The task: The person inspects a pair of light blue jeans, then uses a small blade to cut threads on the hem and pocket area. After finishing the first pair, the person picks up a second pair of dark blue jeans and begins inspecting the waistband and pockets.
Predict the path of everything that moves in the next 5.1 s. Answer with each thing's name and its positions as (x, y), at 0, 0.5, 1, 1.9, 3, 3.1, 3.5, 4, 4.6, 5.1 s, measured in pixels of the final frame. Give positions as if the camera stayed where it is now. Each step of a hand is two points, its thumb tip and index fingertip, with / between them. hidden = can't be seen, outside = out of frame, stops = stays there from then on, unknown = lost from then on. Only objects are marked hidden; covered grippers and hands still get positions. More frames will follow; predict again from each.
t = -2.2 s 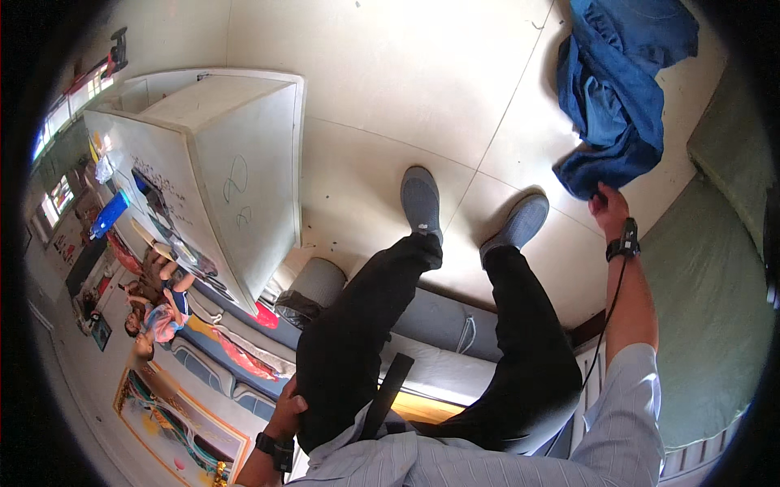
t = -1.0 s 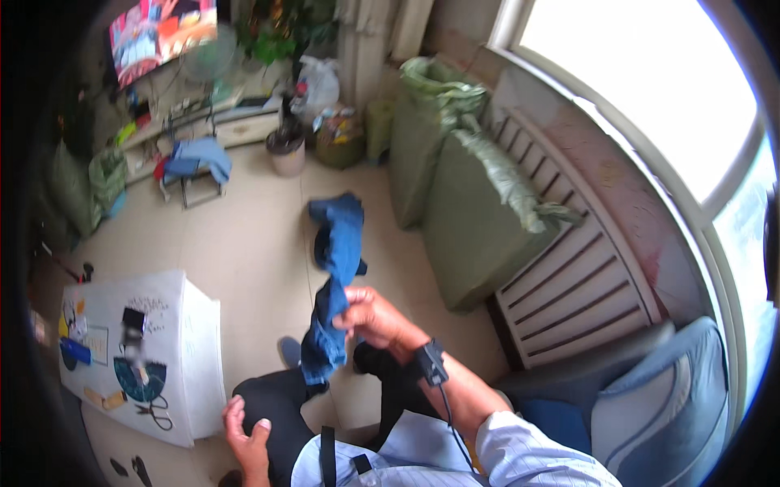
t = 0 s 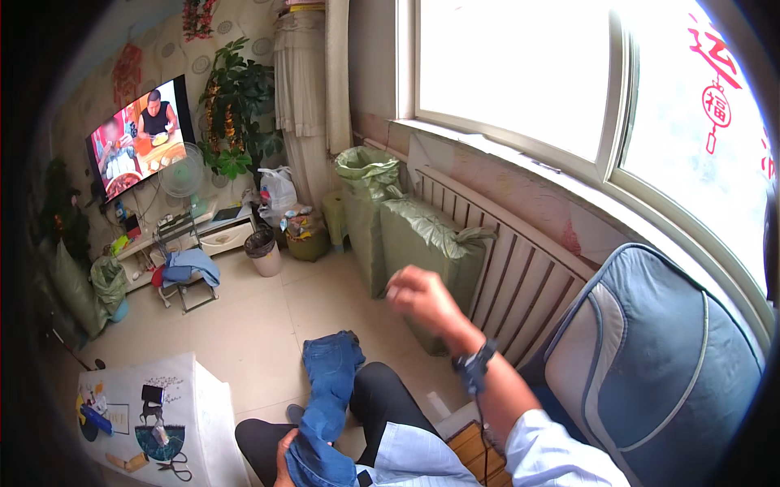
dark blue jeans: (327, 402) (331, 398) (332, 390) (336, 392) (335, 392) (337, 391) (336, 391) (334, 385) (353, 396) (365, 384)
small dark blade tool: (548, 167) (548, 167) (543, 165) (536, 162) (454, 237) (455, 236) (452, 239) hidden hidden hidden
left hand: (310, 433)/(310, 427) (319, 437)/(321, 433) (333, 431)/(336, 428) (334, 442)/(337, 439) (336, 451)/(340, 450) (337, 451)/(341, 450) (336, 452)/(340, 451) (336, 446)/(338, 443) (328, 403)/(350, 393) (316, 433)/(317, 414)
right hand: (393, 295)/(391, 291) (480, 175)/(488, 163) (533, 161)/(547, 157) (542, 171)/(553, 166) (460, 244)/(464, 245) (461, 245)/(465, 245) (462, 249)/(467, 245) (459, 245)/(472, 243) (327, 357)/(343, 367) (323, 320)/(312, 313)

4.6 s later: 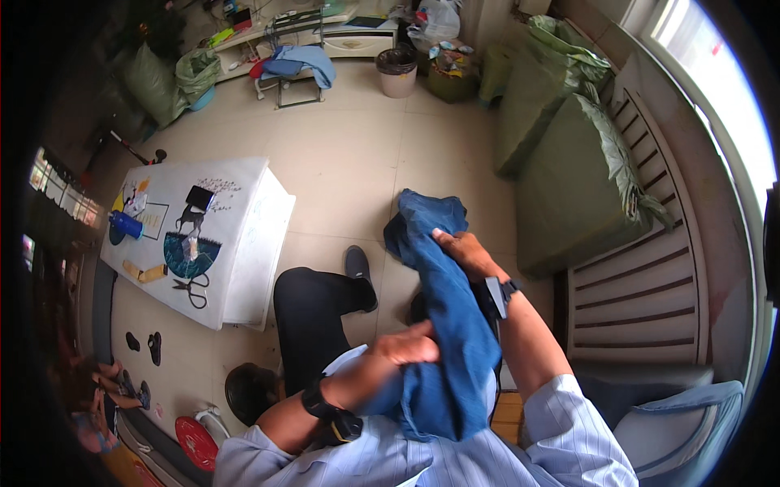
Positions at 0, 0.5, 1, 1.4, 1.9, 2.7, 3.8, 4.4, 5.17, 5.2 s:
dark blue jeans: (448, 310) (459, 287) (485, 265) (476, 268) (434, 201) (404, 312) (356, 344) (367, 360) (358, 355) (356, 355)
left hand: (434, 343)/(463, 330) (379, 333)/(391, 307) (340, 269)/(368, 256) (319, 263)/(331, 240) (252, 277)/(241, 233) (271, 352)/(271, 329) (288, 419)/(278, 409) (309, 361)/(312, 350) (302, 280)/(299, 276) (295, 271)/(293, 266)
right hand: (435, 233)/(444, 249) (455, 186)/(444, 170) (735, 205)/(717, 226) (663, 198)/(654, 168) (663, 103)/(657, 71) (666, 334)/(667, 309) (462, 398)/(455, 387) (402, 329)/(401, 308) (367, 305)/(364, 292) (363, 300)/(361, 287)

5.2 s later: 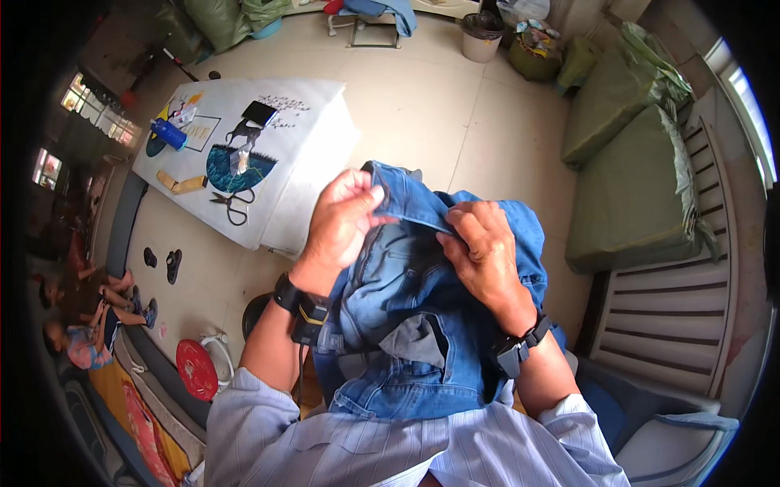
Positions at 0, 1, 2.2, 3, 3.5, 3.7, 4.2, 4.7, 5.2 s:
dark blue jeans: (427, 298) (437, 292) (415, 284) (411, 283) (411, 280) (410, 279) (412, 282) (415, 274) (415, 274)
large metal scissors: (233, 203) (233, 203) (233, 203) (233, 203) (232, 207) (232, 210) (227, 199) (279, 185) (409, 239)
left hand: (377, 192)/(376, 186) (404, 276)/(404, 267) (345, 228)/(346, 218) (241, 232)/(228, 237) (236, 235)/(234, 246) (233, 239)/(234, 246) (227, 222)/(228, 224) (283, 252)/(279, 246) (411, 312)/(402, 297)
right hand: (447, 239)/(452, 223) (465, 256)/(468, 245) (443, 254)/(448, 241) (450, 261)/(453, 249) (445, 260)/(446, 247) (446, 260)/(447, 247) (448, 260)/(449, 248) (431, 242)/(435, 216) (426, 275)/(445, 237)

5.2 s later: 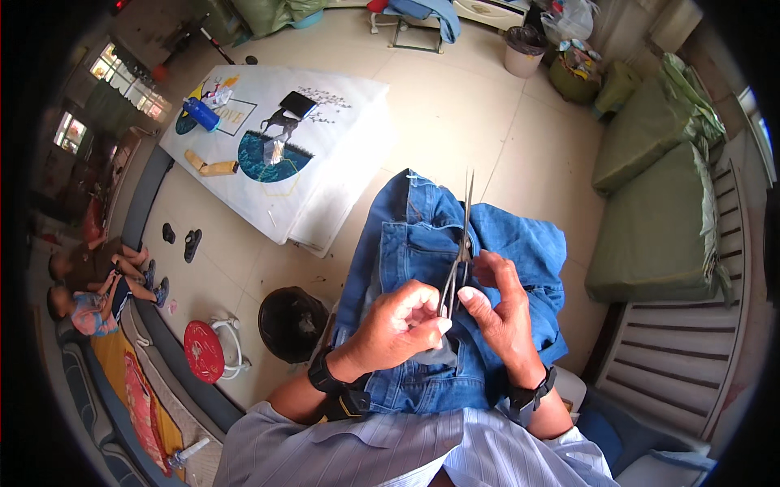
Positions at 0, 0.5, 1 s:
large metal scissors: (461, 262) (479, 277) (495, 292)
left hand: (444, 327)/(436, 312) (468, 350)/(463, 333) (388, 242)/(380, 217)
right hand: (461, 292)/(482, 257) (469, 313)/(475, 274) (467, 321)/(477, 286)

